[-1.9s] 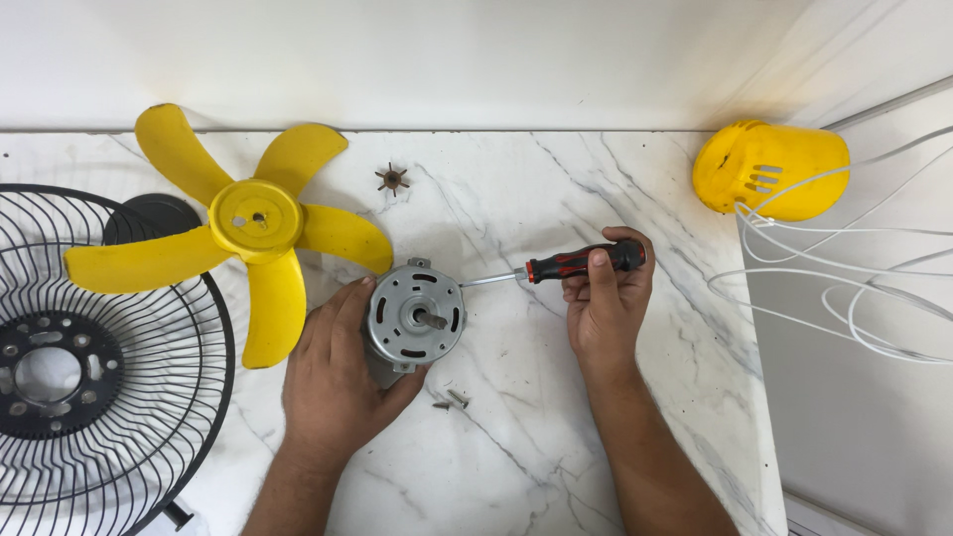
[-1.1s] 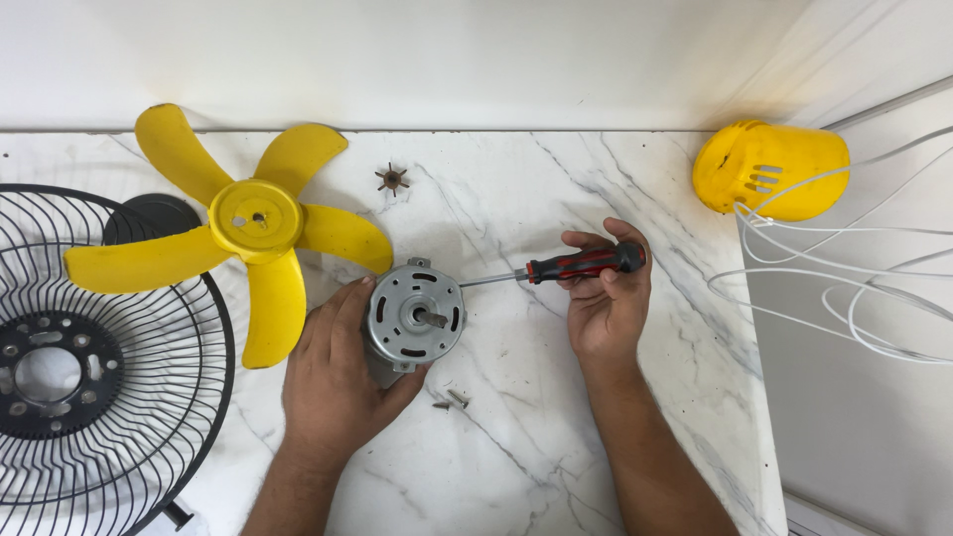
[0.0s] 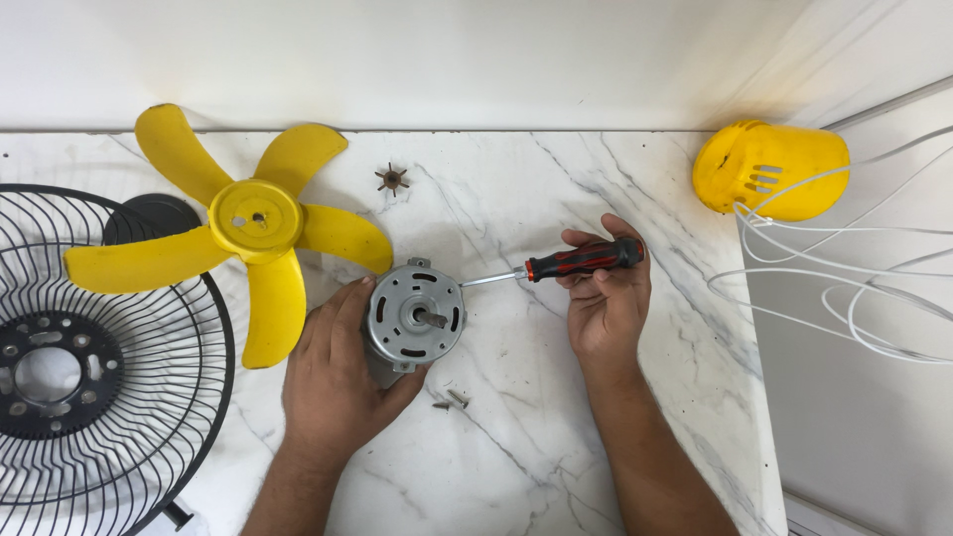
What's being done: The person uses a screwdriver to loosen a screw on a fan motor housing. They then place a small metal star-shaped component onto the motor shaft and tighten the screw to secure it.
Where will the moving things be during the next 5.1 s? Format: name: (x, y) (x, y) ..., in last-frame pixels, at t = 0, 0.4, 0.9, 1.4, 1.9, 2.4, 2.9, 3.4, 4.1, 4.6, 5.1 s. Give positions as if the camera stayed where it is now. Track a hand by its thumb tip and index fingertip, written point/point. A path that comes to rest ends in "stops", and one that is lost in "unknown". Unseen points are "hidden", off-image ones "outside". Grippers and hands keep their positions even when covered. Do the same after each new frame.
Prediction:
right hand: (598, 260)/(606, 225) (601, 256)/(609, 224) (603, 251)/(607, 227) (604, 257)/(608, 230) (632, 256)/(607, 228) (617, 257)/(610, 223) (605, 260)/(608, 219) (603, 263)/(605, 219) (598, 262)/(606, 218) (604, 252)/(604, 220) (598, 247)/(604, 223)

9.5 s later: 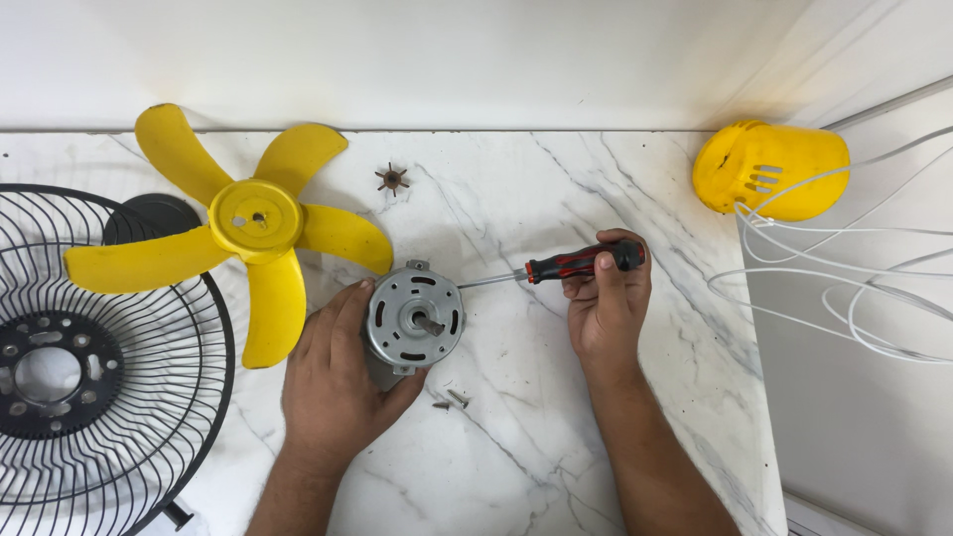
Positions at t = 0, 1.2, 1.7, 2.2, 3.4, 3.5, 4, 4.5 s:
red and black screwdriver: (561, 266) (561, 267) (560, 267) (560, 267) (564, 247) stops
left hand: (420, 366)/(364, 284) (421, 365)/(363, 285) (421, 366)/(363, 285) (421, 366)/(363, 285) (431, 349)/(369, 271) stops
right hand: (604, 252)/(605, 231) (598, 258)/(606, 225) (594, 252)/(604, 226) (598, 249)/(605, 227) (599, 228)/(611, 202) (600, 233)/(611, 204) (593, 247)/(613, 210) (598, 242)/(614, 216)

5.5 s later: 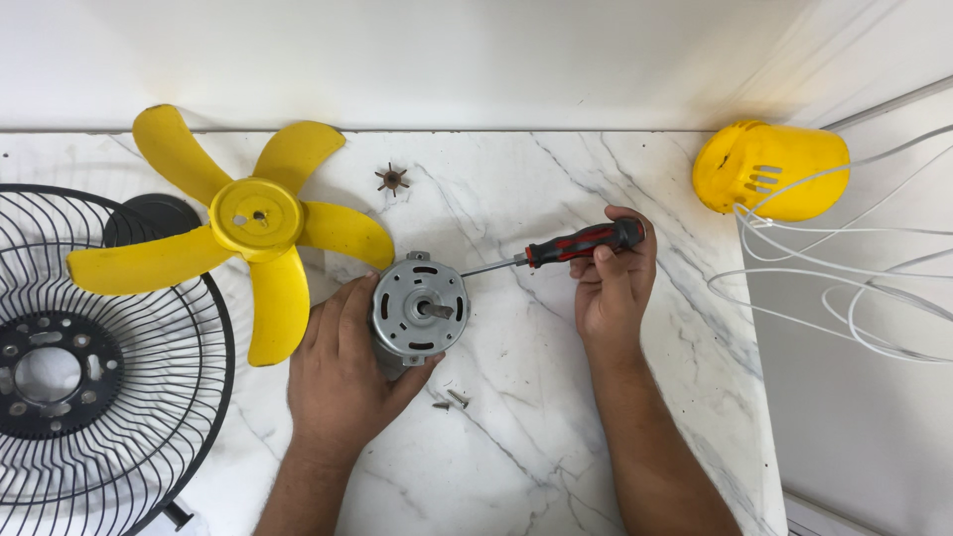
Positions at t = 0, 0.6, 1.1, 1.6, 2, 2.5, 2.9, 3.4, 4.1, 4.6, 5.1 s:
red and black screwdriver: (563, 249) (566, 261) (566, 255) (564, 255) (585, 227) (497, 197) (485, 195) (485, 203) (489, 207) (501, 204) (465, 200)
small metal star-shaped component: (392, 179) (392, 179) (392, 179) (392, 179) (392, 179) (383, 181) (383, 182) (381, 188) (392, 189) (355, 174) (354, 171)
right hand: (598, 247)/(610, 208) (620, 243)/(598, 251) (599, 245)/(613, 230) (596, 251)/(611, 220) (634, 239)/(653, 215) (524, 218)/(557, 183) (512, 214)/(545, 179) (514, 222)/(544, 188) (521, 223)/(548, 192) (543, 223)/(566, 191) (492, 222)/(522, 186)

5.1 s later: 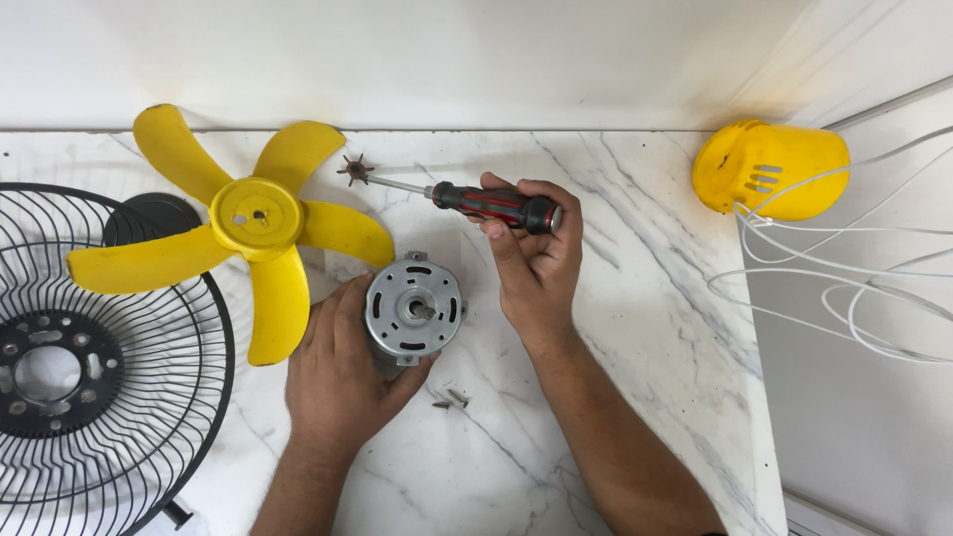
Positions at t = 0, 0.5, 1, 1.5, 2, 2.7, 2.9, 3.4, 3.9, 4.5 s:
red and black screwdriver: (466, 199) (459, 192) (477, 209) (501, 220) (524, 230) (506, 237) (508, 240) (507, 242) (500, 242) (488, 227)
small metal star-shaped component: (356, 170) (359, 168) (384, 182) (402, 179) (393, 212) (393, 212) (393, 212) (393, 212) (411, 215) (422, 192)
right hand: (493, 222)/(523, 186) (478, 215)/(508, 178) (501, 229)/(526, 203) (543, 241)/(555, 222) (579, 255)/(594, 236) (550, 254)/(575, 234) (552, 258)/(579, 238) (550, 262)/(578, 239) (537, 259)/(560, 242) (540, 262)/(533, 236)

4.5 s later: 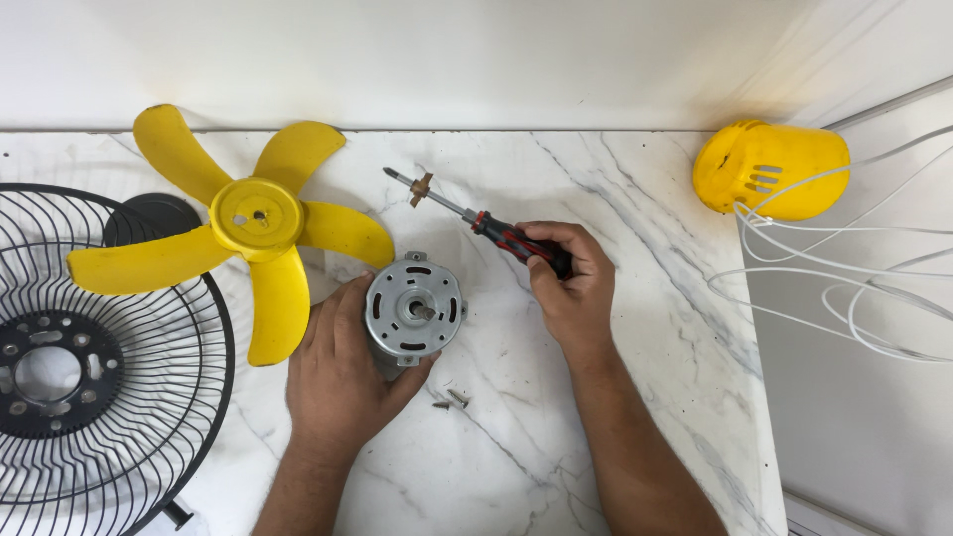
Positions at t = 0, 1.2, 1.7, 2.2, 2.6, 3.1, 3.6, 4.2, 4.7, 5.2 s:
red and black screwdriver: (487, 225) (497, 359) (516, 324) (551, 271) (549, 270) (544, 272) (529, 266) (523, 266) (562, 273) (574, 287)
small metal star-shaped component: (420, 189) (473, 362) (380, 345) (426, 313) (433, 318) (432, 319) (415, 312) (413, 306) stops
yellow five-blade fan propeller: (258, 217) (258, 217) (258, 217) (258, 217) (258, 217) (258, 217) (267, 217) (271, 215) (275, 215) (279, 215)
left hand: (430, 350)/(362, 274) (501, 411)/(433, 354) (403, 364)/(360, 331) (435, 331)/(402, 299) (440, 334)/(418, 309) (436, 338)/(419, 310) (432, 348)/(401, 302) (438, 353)/(377, 328) (434, 351)/(385, 314) (432, 350)/(374, 318)
right hand: (538, 259)/(532, 233) (563, 364)/(562, 334) (588, 328)/(589, 299) (606, 301)/(607, 276) (605, 299)/(605, 275) (601, 302)/(602, 278) (596, 294)/(598, 271) (593, 287)/(594, 266) (645, 268)/(633, 252) (671, 281)/(645, 265)

